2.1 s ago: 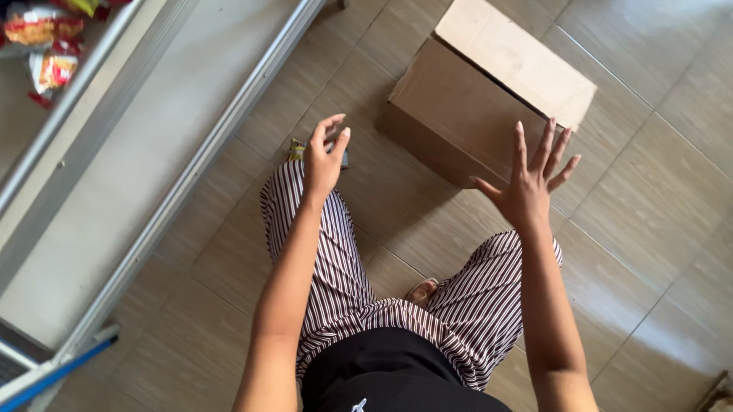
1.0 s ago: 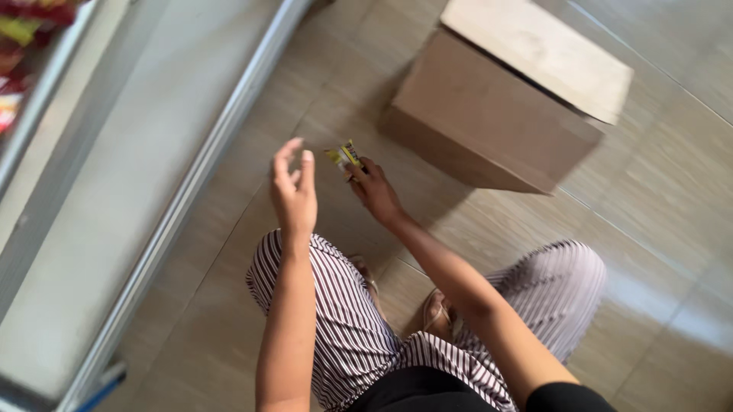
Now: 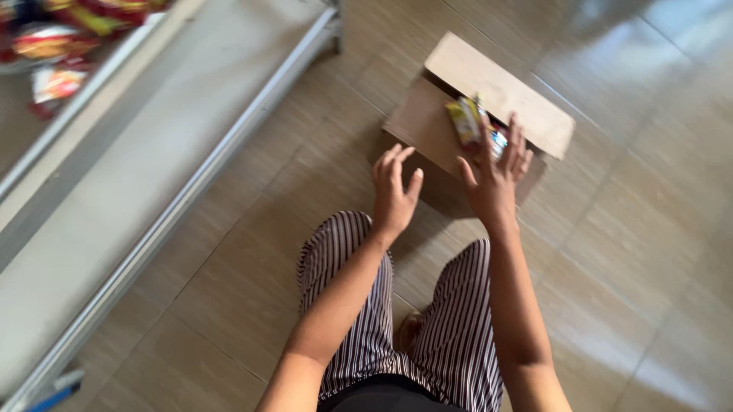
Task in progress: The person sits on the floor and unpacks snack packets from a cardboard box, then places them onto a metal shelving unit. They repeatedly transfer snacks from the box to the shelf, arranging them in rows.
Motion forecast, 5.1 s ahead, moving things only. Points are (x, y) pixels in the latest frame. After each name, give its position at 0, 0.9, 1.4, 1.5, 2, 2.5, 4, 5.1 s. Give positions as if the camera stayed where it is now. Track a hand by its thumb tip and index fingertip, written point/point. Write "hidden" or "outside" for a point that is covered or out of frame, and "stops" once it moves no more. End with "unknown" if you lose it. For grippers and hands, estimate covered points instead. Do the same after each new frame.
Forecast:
large bunch of assorted snack packets: (63, 40) (63, 40) (63, 40) (63, 40) (44, 10) outside outside (597, 66)
left hand: (421, 172)/(410, 148) (135, 97)/(33, 76) (160, 86)/(10, 82) (156, 70)/(9, 60) (166, 48)/(44, 16) (164, 50)/(16, 6) outside (504, 169)/(518, 98)
right hand: (458, 162)/(484, 120) (250, 83)/(219, 0) (231, 51)/outside (192, 28)/outside (138, 26)/outside (128, 34)/outside outside (521, 147)/(540, 129)

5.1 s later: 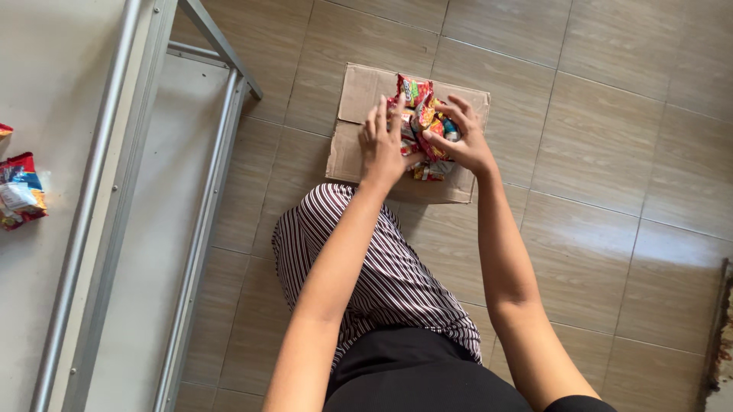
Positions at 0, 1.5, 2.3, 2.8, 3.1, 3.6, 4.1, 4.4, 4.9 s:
large bunch of assorted snack packets: (419, 124) (362, 149) stops
small bunch of assorted snack packets: (18, 189) (18, 189) (18, 189) (18, 189) outside outside outside outside outside
left hand: (424, 160)/(399, 96) (326, 110)/(313, 106) outside outside outside outside outside outside (23, 275)/outside
right hand: (426, 137)/(437, 108) (431, 96)/(434, 78) outside outside outside outside outside outside (9, 242)/outside

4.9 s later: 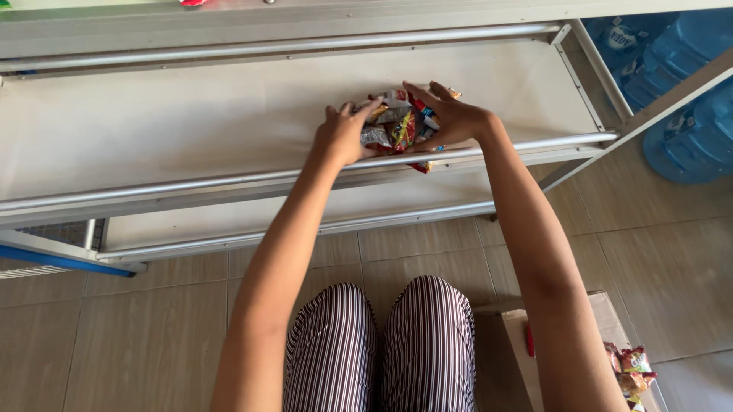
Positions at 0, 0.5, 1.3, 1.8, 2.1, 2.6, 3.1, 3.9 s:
small bunch of assorted snack packets: (399, 124) (395, 119) (506, 187) outside outside outside (579, 398) (584, 397)
left hand: (374, 157)/(378, 96) (388, 150)/(384, 100) (504, 212)/(539, 150) outside/(653, 409) (547, 402)/(604, 388) outside/(610, 379) (545, 389)/(598, 361) (574, 345)/(560, 334)
right hand: (417, 156)/(406, 86) (410, 152)/(398, 101) (511, 223)/(536, 168) outside outside outside outside outside

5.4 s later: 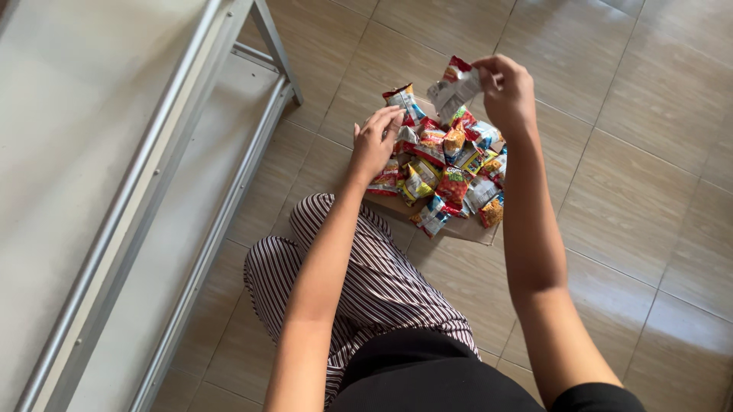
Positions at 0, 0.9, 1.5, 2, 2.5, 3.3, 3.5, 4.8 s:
red and white Mi Goreng packet: (455, 89) (381, 167) (328, 177) (317, 187) (355, 201) (231, 286) (198, 357) outside
red and white Mi Goreng packet: (414, 131) (414, 131) (414, 131) (395, 124) (349, 135) (223, 222) (188, 287) hidden
left hand: (402, 119)/(402, 113) (350, 150)/(361, 139) (315, 167)/(324, 159) (300, 174)/(306, 163) (342, 173)/(339, 156) (196, 266)/(194, 253) (154, 351)/(149, 327) unknown
right hand: (480, 69)/(472, 63) (409, 141)/(404, 144) (370, 203)/(368, 192) (396, 131)/(391, 120) (381, 139)/(373, 128) (267, 181)/(249, 168) (215, 214)/(206, 204) unknown

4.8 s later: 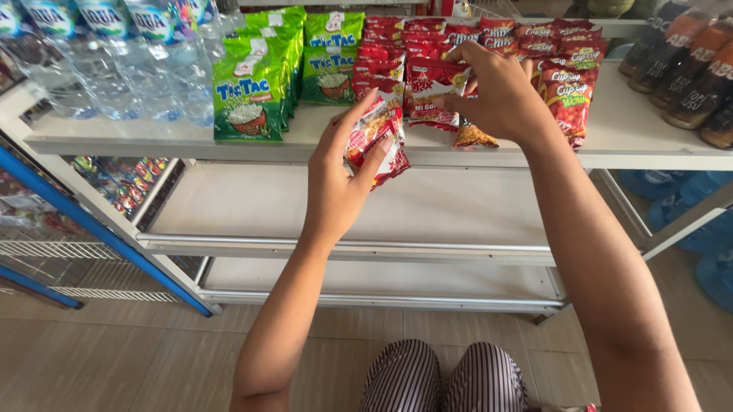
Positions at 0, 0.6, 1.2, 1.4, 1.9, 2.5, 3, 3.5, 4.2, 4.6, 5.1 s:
red and white Mi Goreng packet: (376, 143) (383, 151) (423, 102) (450, 97) (441, 105) (477, 58) (455, 91) (442, 103) (441, 106) (440, 109) hidden
red and white Mi Goreng packet: (435, 94) (433, 105) (437, 128) (437, 128) (437, 128) (437, 128) hidden hidden hidden hidden hidden
left hand: (386, 142)/(371, 95) (394, 144)/(381, 100) (436, 116)/(390, 55) (414, 110)/(393, 60) (408, 129)/(392, 71) (426, 108)/(394, 67) (447, 103)/(429, 37) (416, 149)/(399, 60) (410, 140)/(399, 66) (414, 149)/(396, 68) (536, 300)/(549, 253)
right hand: (439, 107)/(454, 63) (435, 109)/(445, 72) (440, 128)/(438, 58) (454, 110)/(471, 48) (444, 131)/(466, 48) (501, 69)/(509, 59) (455, 118)/(476, 36) (441, 122)/(440, 70) (433, 135)/(440, 69) (436, 142)/(440, 72) (534, 279)/(573, 246)

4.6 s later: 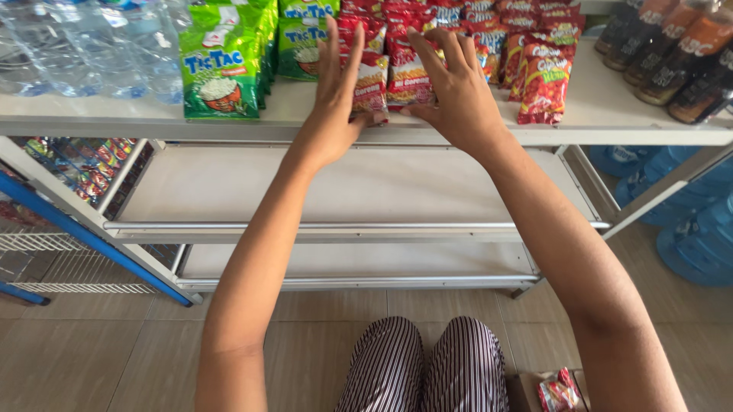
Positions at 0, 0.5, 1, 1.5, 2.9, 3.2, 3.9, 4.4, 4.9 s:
red and white Mi Goreng packet: hidden outside outside outside (581, 387) (625, 372) (456, 244) (382, 221) (380, 209)
left hand: (385, 120)/(361, 28) (508, 272)/(522, 225) outside outside (543, 363)/(537, 367) (575, 338)/(568, 347) (453, 214)/(428, 209) (330, 237)/(294, 191) (342, 219)/(300, 173)
right hand: (407, 112)/(410, 32) (507, 252)/(545, 218) outside outside outside outside (467, 282)/(468, 249) (389, 228)/(405, 227) (376, 226)/(416, 192)

